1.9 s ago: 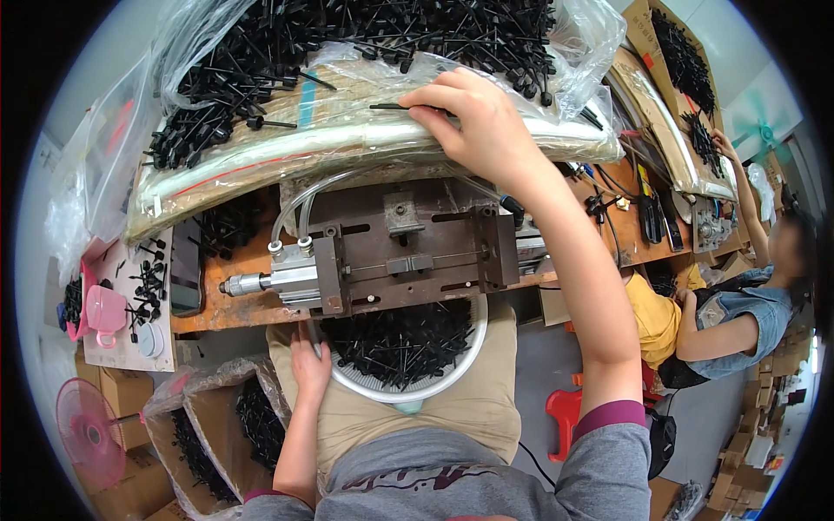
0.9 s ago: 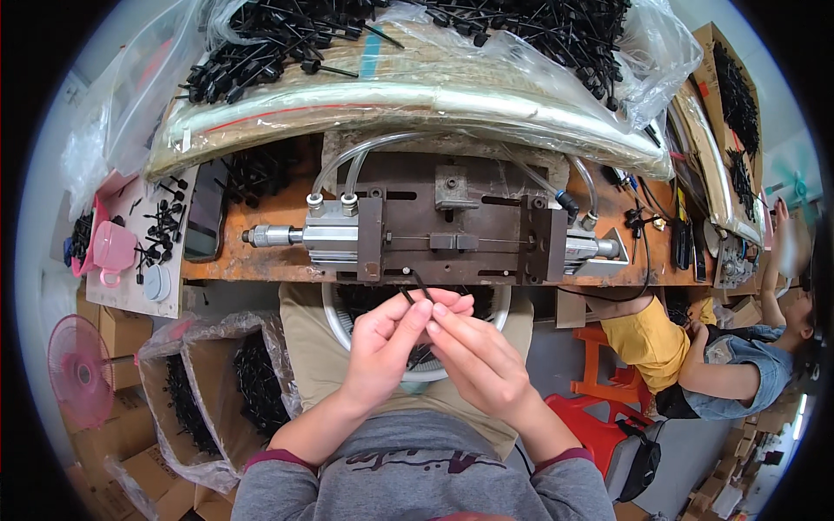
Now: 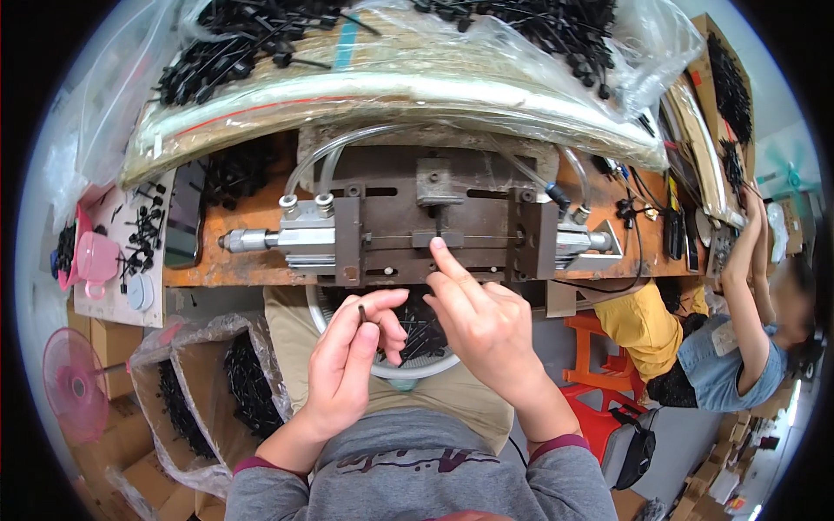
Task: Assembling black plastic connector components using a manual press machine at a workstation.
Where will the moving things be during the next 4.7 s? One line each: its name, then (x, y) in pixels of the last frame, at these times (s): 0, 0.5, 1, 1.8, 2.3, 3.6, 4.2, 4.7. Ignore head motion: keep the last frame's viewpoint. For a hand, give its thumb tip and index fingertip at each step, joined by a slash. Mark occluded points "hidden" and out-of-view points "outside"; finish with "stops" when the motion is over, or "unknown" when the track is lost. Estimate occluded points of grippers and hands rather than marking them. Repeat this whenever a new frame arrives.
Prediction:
black plastic connector stem: (438, 227) (451, 250) hidden hidden hidden hidden hidden hidden
black plastic connector stem: (362, 315) (462, 355) (651, 113) hidden hidden hidden hidden hidden
small bunch of black connector stems: hidden hidden hidden hidden (433, 29) (545, 186) (573, 278) (556, 302)
black plastic connector stem: hidden hidden hidden hidden hidden hidden (438, 252) (436, 225)
left hand: (373, 326)/(398, 294) (426, 346)/(439, 328) (422, 367)/(417, 318) (414, 382)/(422, 356) (399, 378)/(400, 351) (380, 336)/(355, 264) (432, 329)/(435, 304) (436, 303)/(438, 282)
right hand: (444, 305)/(443, 284) (448, 362)/(455, 337) (676, 135)/(678, 134) (508, 12)/outside (463, 42)/(416, 19) (512, 178)/(509, 169) (562, 270)/(549, 253) (540, 288)/(534, 280)

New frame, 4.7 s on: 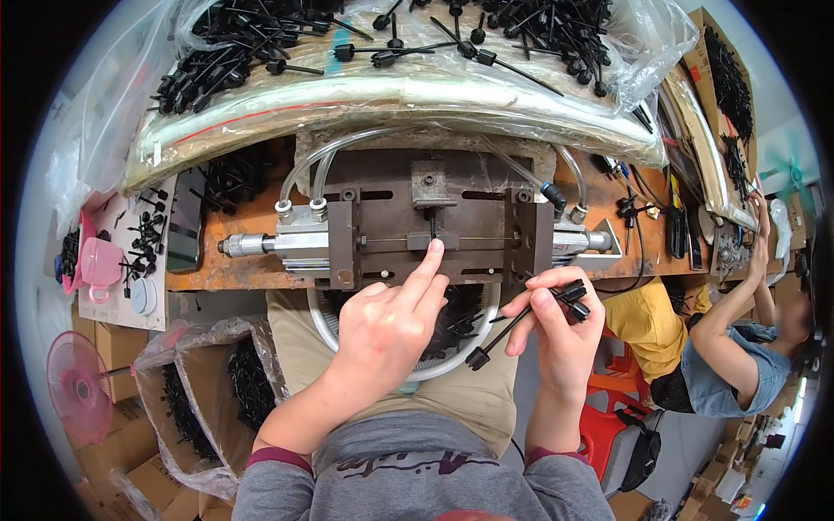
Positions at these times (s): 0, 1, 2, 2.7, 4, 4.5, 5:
small bunch of black connector stems: (554, 303) (524, 311) (514, 359) (536, 360) hidden hidden hidden
left hand: (434, 306)/(436, 285) (445, 397)/(458, 373) (435, 306)/(436, 283) (439, 318)/(438, 292) (451, 410)/(449, 349) (443, 444)/(459, 383) (248, 496)/(343, 517)
right hand: (537, 290)/(531, 282) (512, 296)/(496, 293) (494, 336)/(497, 314) (516, 305)/(532, 284) (701, 412)/(608, 350) (529, 510)/(545, 473) (487, 483)/(551, 474)

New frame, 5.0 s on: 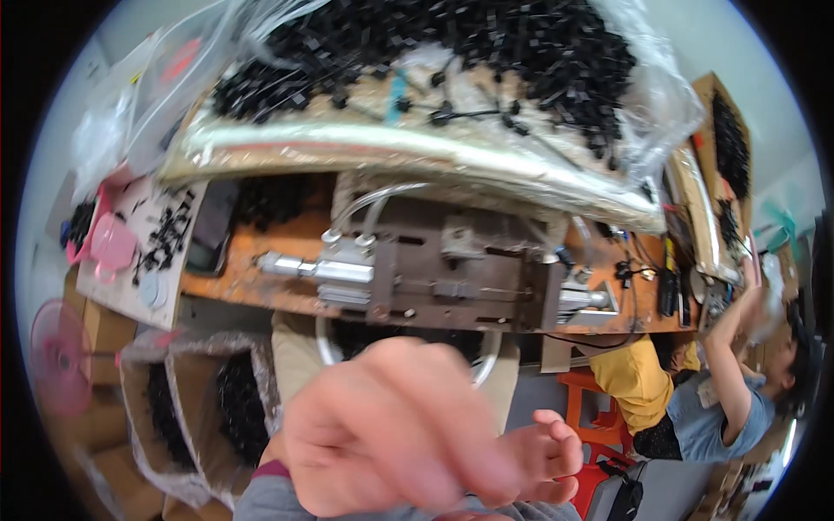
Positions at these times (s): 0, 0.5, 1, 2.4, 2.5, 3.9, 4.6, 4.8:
small bunch of black connector stems: hidden hidden hidden hidden hidden (524, 378) (536, 373) (560, 378)
black plastic connector stem: hidden hidden hidden hidden hidden (501, 272) (449, 301) (459, 293)
left hand: (360, 479)/(447, 488) (377, 505)/outside (435, 493)/(584, 476) outside/(433, 469) (428, 510)/(435, 449) (439, 362)/(447, 316) (453, 370)/(457, 337) (454, 364)/(462, 334)
right hand: (493, 504)/(555, 493) (493, 486)/(513, 461) (473, 463)/(510, 464) (477, 419)/(501, 418) (482, 409)/(499, 406) (463, 359)/(463, 354) (496, 376)/(502, 368) (520, 368)/(532, 358)

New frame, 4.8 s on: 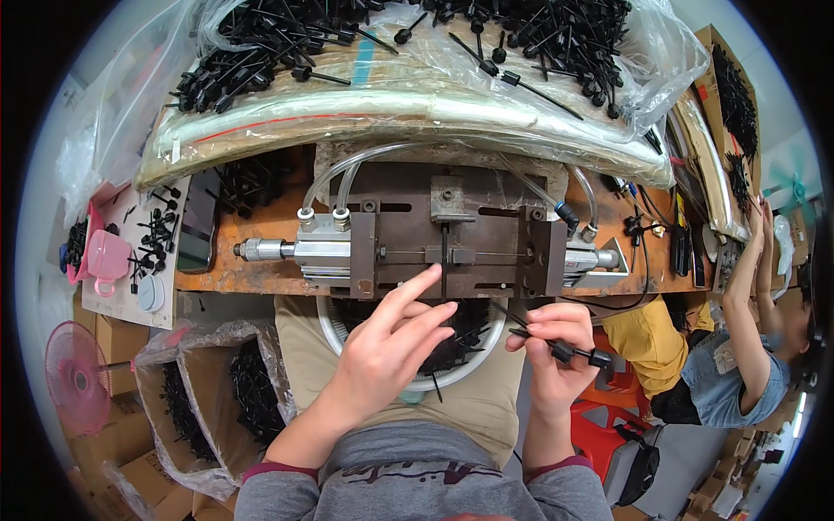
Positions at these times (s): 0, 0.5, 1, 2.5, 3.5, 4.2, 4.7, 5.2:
black plastic connector stem: (444, 260) (451, 245) (451, 242) hidden hidden hidden hidden hidden
black plastic connector stem: hidden hidden hidden (553, 366) (453, 256) (452, 243) hidden hidden
left hand: (446, 338)/(451, 306) (449, 319)/(450, 297) (451, 317)/(449, 296) (449, 318)/(450, 296) (443, 393)/(439, 366) (442, 393)/(433, 380) (439, 403)/(432, 393) (438, 397)/(439, 379)
right hand: (518, 339)/(530, 328) (512, 349)/(530, 340) (509, 350)/(537, 342) (541, 428)/(568, 297) (453, 327)/(456, 310) (449, 318)/(454, 302) (573, 66)/(562, 57) (591, 75)/(589, 42)

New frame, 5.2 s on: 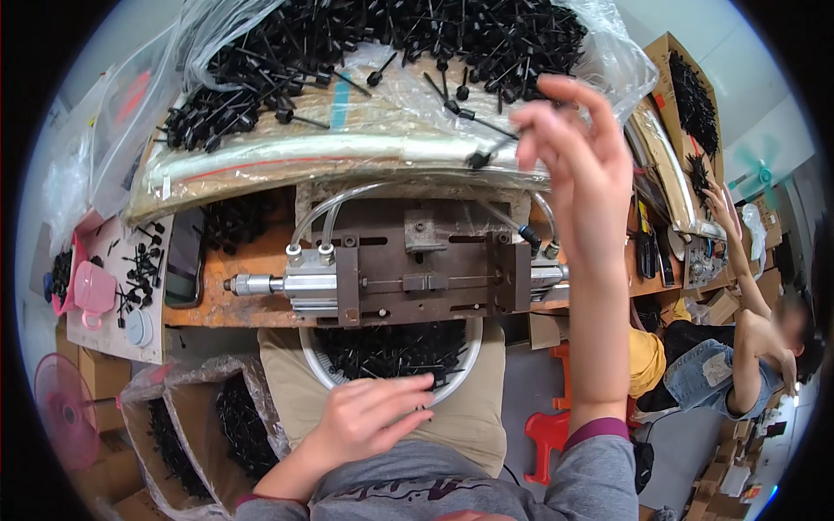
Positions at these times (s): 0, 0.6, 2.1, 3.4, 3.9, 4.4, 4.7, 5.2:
black plastic connector stem: (498, 148) (443, 354) hidden hidden hidden hidden hidden hidden
handful of black connector stems: hidden hidden hidden (496, 70) (495, 64) (469, 75) (431, 79) (429, 93)
left hand: (426, 413)/(426, 396) (419, 414)/(431, 388) (429, 350)/(431, 329) (417, 424)/(417, 400) (420, 434)/(422, 396) (418, 431)/(417, 397) (416, 429)/(412, 397) (414, 424)/(410, 397)
right hand: (545, 113)/(544, 80) (464, 308)/(441, 317) (456, 357)/(452, 346) (520, 69)/(517, 70) (528, 92)/(489, 37) (485, 95)/(461, 60) (447, 103)/(422, 70) (459, 94)/(459, 70)

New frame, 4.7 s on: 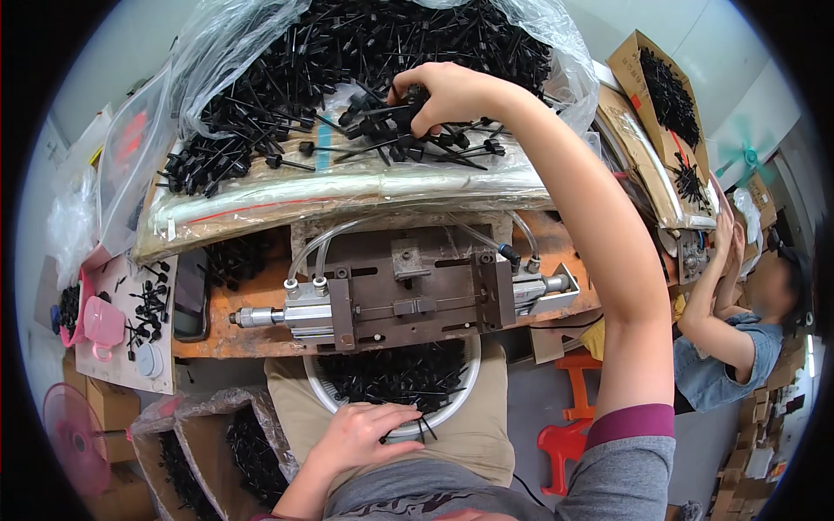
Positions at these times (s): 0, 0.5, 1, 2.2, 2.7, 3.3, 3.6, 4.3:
black plastic connector stem: hidden hidden hidden (408, 327) (415, 298) (417, 315) hidden hidden
black plastic connector stem: hidden hidden hidden (504, 325) (480, 344) (471, 342) (446, 354) (415, 295)
black plastic connector stem: hidden hidden hidden (492, 376) (485, 396) (480, 394) (468, 408) (497, 363)
left hand: (420, 446)/(414, 416) (418, 442)/(412, 416) (417, 440)/(414, 413) (420, 380)/(420, 355) (424, 360)/(421, 340) (449, 391)/(444, 365) (441, 402)/(439, 380) (423, 362)/(420, 342)
right hand: (422, 136)/(397, 105) (432, 126)/(431, 102) (499, 62)/(496, 60) (481, 356)/(464, 358) (466, 381)/(452, 377) (461, 375)/(454, 369) (446, 394)/(438, 376) (506, 396)/(497, 357)

